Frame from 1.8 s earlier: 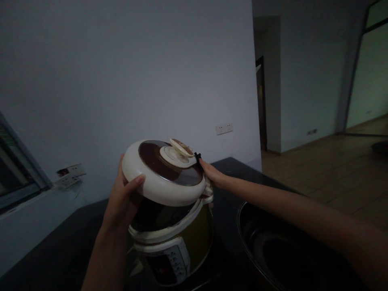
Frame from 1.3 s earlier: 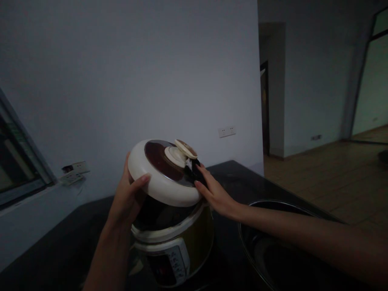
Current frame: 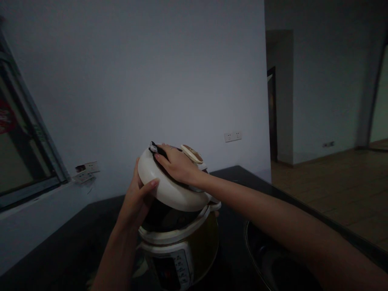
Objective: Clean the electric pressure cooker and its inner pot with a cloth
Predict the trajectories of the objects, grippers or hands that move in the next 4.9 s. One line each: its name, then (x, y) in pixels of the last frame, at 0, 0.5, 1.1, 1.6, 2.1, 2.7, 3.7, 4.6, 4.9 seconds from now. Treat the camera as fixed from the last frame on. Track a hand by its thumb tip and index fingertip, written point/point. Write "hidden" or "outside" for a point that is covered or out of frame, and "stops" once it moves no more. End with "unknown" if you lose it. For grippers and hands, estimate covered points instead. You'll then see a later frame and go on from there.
white and brown cooker lid: (173, 178) (175, 178) (176, 177) (177, 176) (178, 174) (179, 172) (205, 157) (238, 149) (247, 153)
black cloth with white trim: (158, 152) (203, 177) (180, 143) (179, 148) (182, 141) (211, 165) (224, 141) (274, 146) (287, 152)
left hand: (161, 178)/(148, 155) (160, 181)/(148, 157) (162, 179)/(147, 154) (164, 177)/(147, 151) (166, 175)/(146, 150) (171, 172)/(151, 144) (216, 153)/(182, 119) (252, 138)/(245, 117) (247, 140)/(251, 130)
right hand: (153, 156)/(151, 150) (206, 176)/(199, 169) (180, 145)/(177, 148) (171, 144)/(178, 151) (179, 135)/(184, 145) (204, 156)/(201, 156) (229, 146)/(224, 128) (269, 153)/(271, 134) (278, 158)/(285, 138)

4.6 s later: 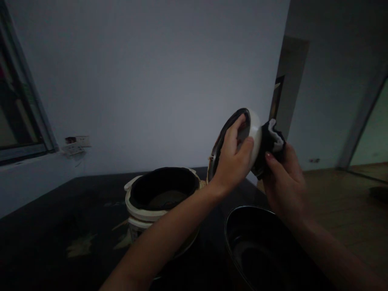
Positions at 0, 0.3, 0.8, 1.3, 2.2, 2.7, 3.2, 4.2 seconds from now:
white and brown cooker lid: (235, 145) (242, 151) stops
black cloth with white trim: (269, 147) (280, 154) (288, 159) outside outside outside outside outside
dark metal inner pot: (270, 252) (270, 252) (270, 252) (270, 252) (270, 252) (270, 252) (270, 252) (276, 265)
left hand: (251, 136)/(249, 116) (245, 138)/(252, 129) (177, 145)/(182, 140) (144, 226)/(153, 225) outside/(176, 287) outside/(184, 287) (223, 238)/(223, 220) (231, 226)/(228, 214)
right hand: (263, 153)/(269, 136) (270, 158)/(280, 142) (268, 168)/(285, 150) outside outside outside outside/(369, 281) (353, 282)/(322, 264)

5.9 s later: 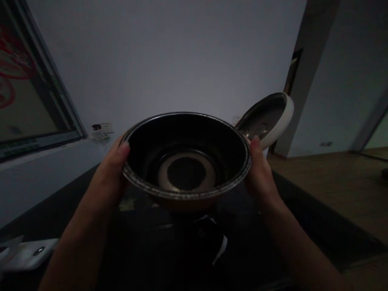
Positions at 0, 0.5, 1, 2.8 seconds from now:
dark metal inner pot: (187, 162) (190, 136) (190, 143) (190, 157)
left hand: (133, 140)/(151, 127) (160, 121)/(170, 118) (163, 130)/(171, 128) (168, 156)/(172, 156)
right hand: (253, 135)/(226, 132) (222, 116)/(214, 113) (217, 125)/(212, 124) (206, 148)/(207, 151)

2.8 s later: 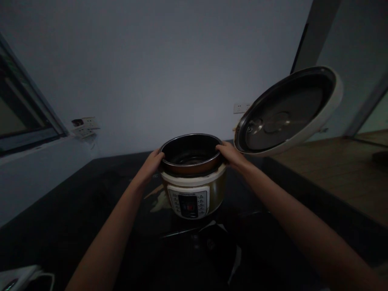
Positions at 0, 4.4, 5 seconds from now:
white and brown cooker lid: (287, 112) (188, 151) (188, 157)
right hand: (210, 144)/(211, 147) (184, 129)/(185, 126) (180, 137)/(183, 134)

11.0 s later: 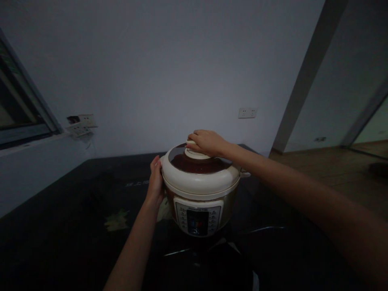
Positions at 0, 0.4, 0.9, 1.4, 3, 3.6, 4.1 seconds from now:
electric pressure cooker: (200, 200) (200, 200) (200, 200) (203, 198) (198, 195) (202, 189) (203, 189)
left hand: (159, 161)/(158, 157) (159, 161)/(159, 157) (161, 161)/(163, 157) (159, 159)/(166, 157) (162, 159)/(168, 157) (168, 163)/(173, 160) (169, 164)/(174, 159)
right hand: (185, 146)/(189, 142) (186, 147)/(185, 141) (229, 132)/(221, 125) (261, 159)/(244, 157) (248, 156)/(237, 157) (246, 151)/(239, 153) (245, 152)/(240, 155)

